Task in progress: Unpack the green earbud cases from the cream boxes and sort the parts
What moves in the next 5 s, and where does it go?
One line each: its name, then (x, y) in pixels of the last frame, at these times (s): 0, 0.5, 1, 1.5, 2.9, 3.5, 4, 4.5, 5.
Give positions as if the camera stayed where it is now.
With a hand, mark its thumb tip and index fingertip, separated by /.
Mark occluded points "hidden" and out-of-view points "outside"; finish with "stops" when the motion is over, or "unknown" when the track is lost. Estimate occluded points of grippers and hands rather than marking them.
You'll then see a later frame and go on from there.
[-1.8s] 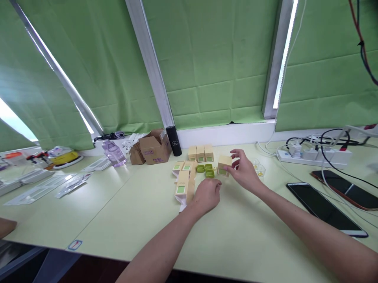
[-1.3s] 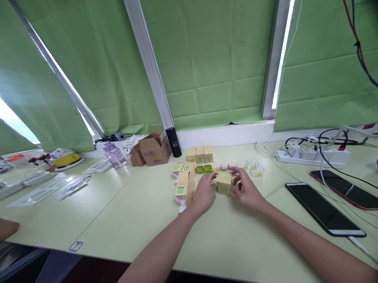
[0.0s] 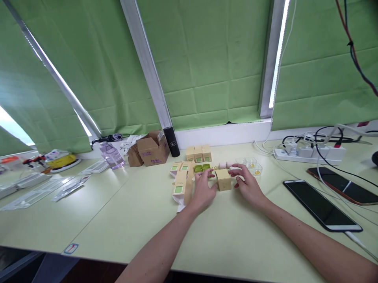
left hand: (216, 185)/(213, 171) (225, 187)/(217, 174) (222, 184)/(217, 173) (216, 183)/(221, 179) (223, 189)/(220, 178) (228, 191)/(219, 178) (227, 190)/(226, 175) (226, 190)/(221, 169) (224, 190)/(220, 171)
right hand: (236, 178)/(232, 167) (237, 174)/(234, 166) (230, 178)/(231, 168) (228, 184)/(229, 169) (234, 177)/(234, 168) (245, 170)/(238, 162) (245, 176)/(232, 169) (237, 179)/(229, 173) (234, 187)/(224, 178)

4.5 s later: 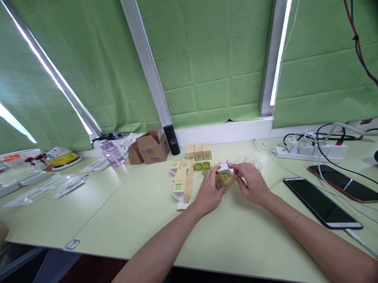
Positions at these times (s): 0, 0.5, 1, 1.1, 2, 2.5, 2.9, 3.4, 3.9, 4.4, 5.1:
cream cardboard box: (224, 177) (223, 178) (221, 177) (222, 177) (221, 175) (214, 170) (211, 166) (214, 166) (214, 166) (217, 170) (224, 169)
green earbud case: (224, 178) (224, 178) (225, 177) (225, 177) (228, 173) (238, 170) (237, 173) (234, 177) (232, 180) stops
clear plastic tray: hidden hidden hidden hidden (229, 175) (235, 172) (235, 176) (234, 181) (232, 183) stops
left hand: (226, 188)/(221, 167) (224, 187)/(220, 168) (222, 186)/(222, 169) (222, 186)/(223, 169) (218, 182)/(220, 166) (214, 178)/(211, 161) (213, 171)/(202, 158) (211, 167)/(205, 162) (209, 167)/(209, 167) (211, 167)/(214, 166) (212, 169)/(214, 166)
right hand: (237, 176)/(229, 170) (234, 185)/(224, 175) (233, 179)/(229, 177) (232, 179)/(229, 177) (232, 171)/(234, 175) (241, 162)/(243, 167) (238, 165)/(240, 169) (235, 171)/(235, 174) (232, 174)/(231, 175) (227, 175)/(225, 170) (230, 172)/(228, 170)

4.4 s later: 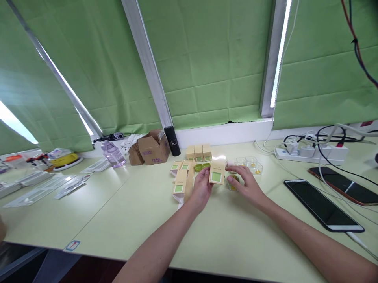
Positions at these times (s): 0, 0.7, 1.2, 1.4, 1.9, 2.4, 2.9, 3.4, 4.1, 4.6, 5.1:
cream cardboard box: (217, 171) (224, 171) (226, 169) (226, 169) (224, 169) stops
left hand: (211, 169)/(214, 168) (213, 171)/(215, 168) (223, 182)/(218, 167) (223, 180)/(218, 167) (223, 180)/(217, 167) (223, 182)/(216, 167) (221, 186)/(218, 168) (222, 181)/(219, 168) (223, 182)/(218, 168) (220, 175)/(214, 167) (217, 174)/(215, 169)
right hand: (227, 176)/(226, 171) (230, 173)/(228, 172) (232, 170)/(231, 169) (232, 171)/(231, 169) (230, 172)/(230, 171) (230, 172)/(230, 172) (231, 170)/(229, 172) (231, 170)/(229, 172) (231, 169)/(230, 173) (228, 174)/(230, 168) (227, 175)/(231, 166)

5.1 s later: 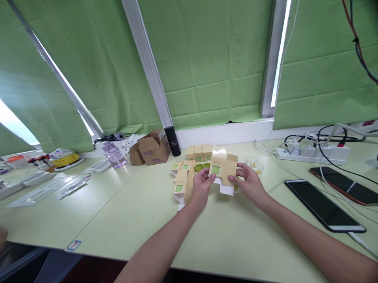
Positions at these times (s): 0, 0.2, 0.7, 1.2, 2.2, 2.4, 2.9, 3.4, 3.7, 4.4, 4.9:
cream cardboard box: (223, 170) (224, 171) (226, 165) (235, 178) (181, 154) (161, 168) (167, 187) (167, 189) stops
green earbud case: (236, 187) (236, 187) (236, 187) (236, 187) (236, 187) (236, 187) (236, 187) (236, 187) (236, 187) (235, 181) (234, 179)
left hand: (217, 174)/(215, 169) (217, 174)/(216, 171) (219, 177)/(216, 175) (223, 186)/(229, 188) (175, 159)/(172, 161) (156, 171)/(152, 174) (166, 185)/(159, 192) (166, 189)/(160, 195) (167, 191)/(161, 197) (193, 180)/(195, 176) (226, 186)/(228, 172)
right hand: (228, 175)/(232, 166) (227, 177)/(231, 168) (230, 174)/(232, 167) (242, 164)/(234, 164) (233, 171)/(235, 167) (234, 171)/(235, 167) (233, 173)/(234, 169) (233, 173)/(233, 169) (233, 174)/(233, 170) (233, 177)/(233, 170) (234, 187)/(233, 173)

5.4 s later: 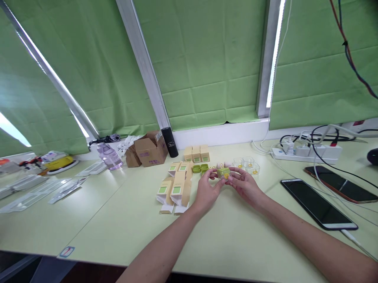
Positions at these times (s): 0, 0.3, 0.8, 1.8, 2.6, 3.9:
left hand: (224, 180)/(218, 171) (223, 180)/(219, 171) (221, 180)/(220, 171) (218, 175)/(216, 173) (215, 175)/(215, 176) (212, 174)/(214, 174)
right hand: (228, 177)/(229, 169) (231, 173)/(230, 169) (233, 173)/(230, 169) (226, 182)/(232, 165) stops

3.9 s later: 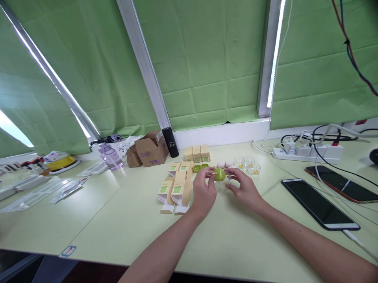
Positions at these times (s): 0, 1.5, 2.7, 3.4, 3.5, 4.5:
clear plastic tray: (227, 178) (246, 169) (254, 171) stops
left hand: (213, 174)/(215, 174) (209, 169)/(207, 174) (218, 178)/(214, 179) (212, 170)/(212, 179) (212, 170)/(212, 178) (221, 174)/(218, 174)
right hand: (227, 184)/(224, 171) (249, 171)/(246, 171) (230, 182)/(218, 175) (231, 172)/(227, 172) (232, 171)/(228, 172) (225, 181)/(227, 170)

